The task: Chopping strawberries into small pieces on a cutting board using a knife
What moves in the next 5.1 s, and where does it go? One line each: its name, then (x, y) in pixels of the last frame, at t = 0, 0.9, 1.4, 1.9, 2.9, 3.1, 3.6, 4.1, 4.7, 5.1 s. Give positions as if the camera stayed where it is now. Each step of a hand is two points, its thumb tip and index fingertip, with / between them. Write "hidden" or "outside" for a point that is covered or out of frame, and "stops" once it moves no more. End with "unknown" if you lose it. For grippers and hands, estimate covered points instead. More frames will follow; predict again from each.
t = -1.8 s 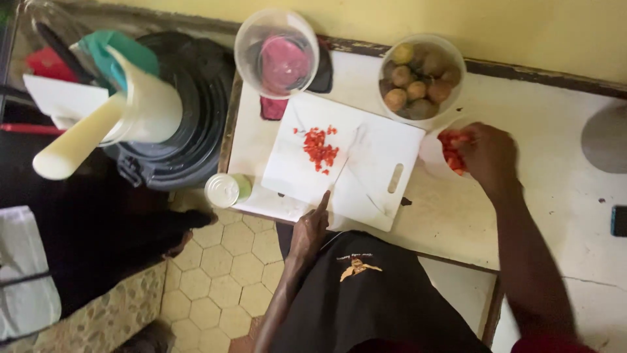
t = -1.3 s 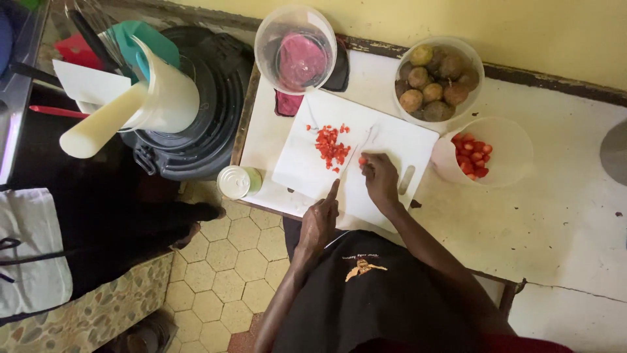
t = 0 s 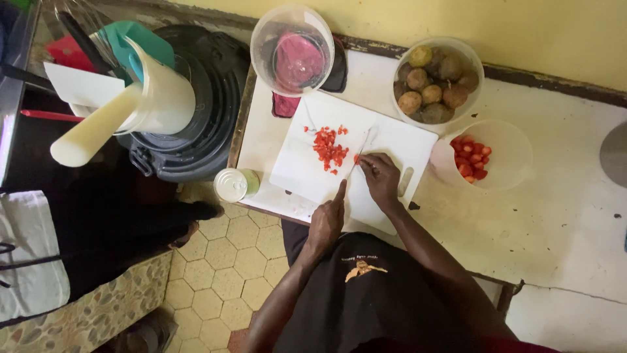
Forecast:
kitchen knife: (355, 162) (335, 169) (343, 171) (344, 173) (332, 177) (332, 177) (343, 169) (343, 170) (345, 168) (344, 175)
left hand: (343, 206)/(346, 181) (327, 213)/(326, 189) (330, 215)/(331, 193) (331, 216)/(333, 193) (323, 221)/(324, 198) (324, 220)/(325, 196) (331, 214)/(332, 190) (334, 213)/(335, 191) (333, 212)/(335, 189) (331, 218)/(333, 195)
right hand: (358, 161)/(357, 156) (351, 155)/(346, 147) (363, 164)/(354, 155) (352, 166)/(352, 163) (357, 166)/(350, 156) (352, 167)/(348, 162) stops

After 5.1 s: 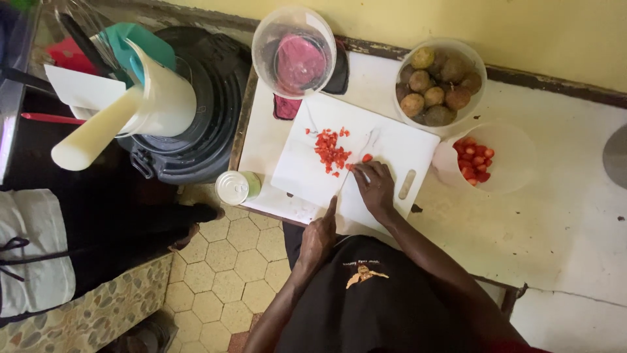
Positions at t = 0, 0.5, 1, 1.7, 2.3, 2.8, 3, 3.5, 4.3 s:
strawberry: (367, 158) (367, 158) (367, 158) (360, 165) stops
right hand: (350, 170)/(352, 167) (351, 170)/(354, 168) (362, 166)/(363, 163) (364, 169)/(364, 163) (356, 171)/(359, 165) (360, 170)/(360, 165) (360, 169)/(360, 165) (364, 171)/(357, 162) (357, 170)/(362, 166)

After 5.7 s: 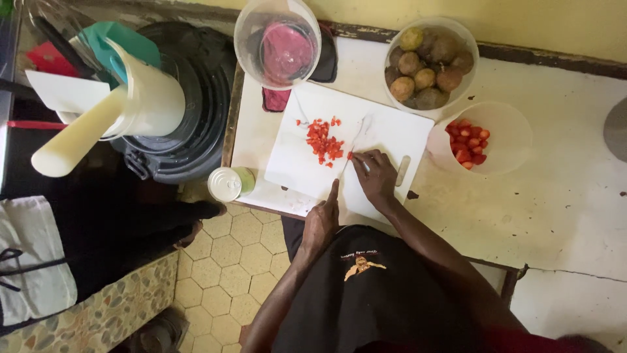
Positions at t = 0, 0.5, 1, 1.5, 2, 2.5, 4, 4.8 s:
kitchen knife: (347, 161) (341, 166) (346, 165) (345, 156) (348, 152) (344, 155) (353, 161) (331, 149)
left hand: (335, 205)/(337, 180) (329, 211)/(331, 186) (333, 212)/(335, 184) (334, 202)/(335, 178) (337, 195)/(339, 171) (333, 199)/(335, 174) (337, 207)/(339, 182) (325, 192)/(325, 171)
right hand: (350, 159)/(353, 154) (352, 159)/(355, 152) (351, 159)/(356, 155) (350, 151)/(353, 148) (350, 148)/(353, 147) (351, 148)/(353, 145) (450, 134)/(440, 132) (472, 128)/(478, 106)

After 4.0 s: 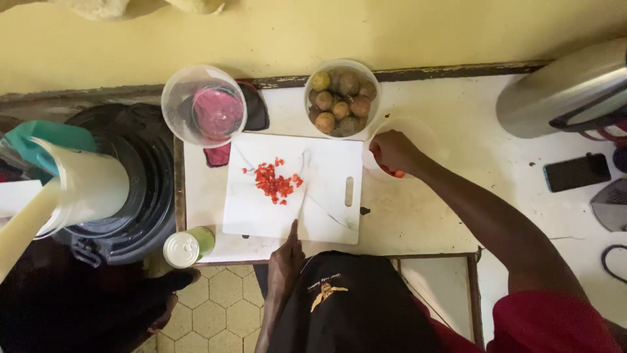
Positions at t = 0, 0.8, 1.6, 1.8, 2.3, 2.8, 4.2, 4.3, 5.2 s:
kitchen knife: (302, 198) (278, 192) (296, 190) (303, 190) (305, 190) (305, 194) (288, 194) stops
strawberry: hidden (388, 145) (307, 186) (307, 185) (308, 185) (307, 183) (324, 190) (326, 177) (328, 171)
left hand: (297, 245)/(294, 220) (282, 234)/(277, 214) (295, 234)/(291, 213) (300, 232)/(298, 210) (303, 232)/(301, 210) (302, 239)/(299, 215) (291, 236)/(286, 216) stops
right hand: (381, 153)/(373, 153) (387, 148)/(386, 128) (311, 188)/(306, 185) (310, 188)/(307, 185) (311, 188)/(312, 184) (309, 184)/(311, 180) (319, 194)/(316, 189) (321, 178)/(318, 173) (296, 190)/(298, 183)

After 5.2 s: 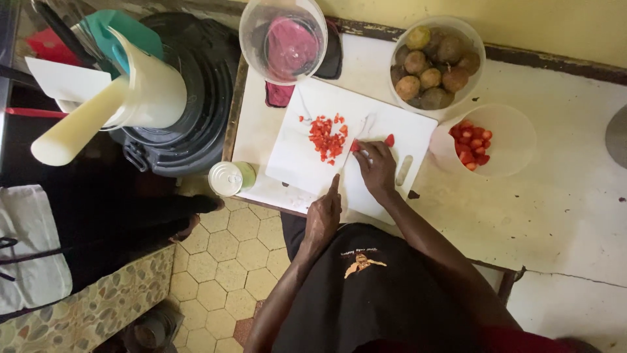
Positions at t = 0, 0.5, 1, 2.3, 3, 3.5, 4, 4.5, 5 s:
right hand: (353, 150)/(357, 143) (355, 150)/(357, 146) (356, 150)/(357, 145) (358, 150)/(358, 147) (366, 154)/(355, 137) (353, 154)/(356, 148) stops

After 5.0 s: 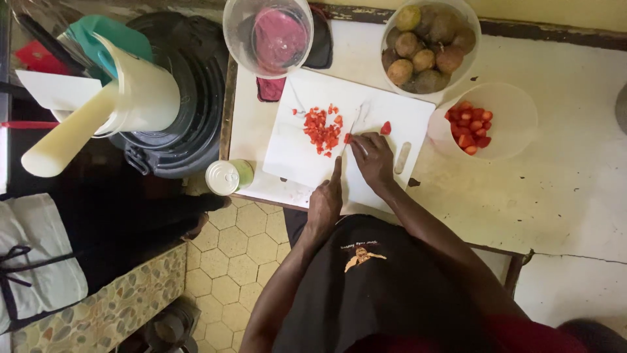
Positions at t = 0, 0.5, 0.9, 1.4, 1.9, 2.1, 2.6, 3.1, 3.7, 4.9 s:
kitchen knife: (348, 139) (344, 151) (349, 141) (346, 144) (343, 157) (348, 147) (346, 150) (334, 139) (356, 143) (359, 144)
strawberry: (386, 127) (386, 127) (386, 127) (386, 127) (386, 127) (386, 127) (386, 127) (371, 138) (364, 138) (364, 137)
left hand: (338, 185)/(340, 158) (334, 199)/(333, 170) (339, 187)/(341, 161) (335, 190)/(338, 164) (331, 203)/(334, 176) (336, 192)/(338, 167) (336, 197)/(337, 172) (332, 184)/(330, 163) (344, 188)/(346, 165) (345, 189)/(349, 165)
right hand: (349, 142)/(350, 138) (350, 142)/(352, 139) (352, 141)/(353, 139) (353, 141)/(354, 140) (354, 141)/(355, 140) (355, 141)/(354, 141) (358, 141)/(356, 138) (374, 140)/(369, 134) (365, 142)/(365, 134) (366, 141)/(366, 137)

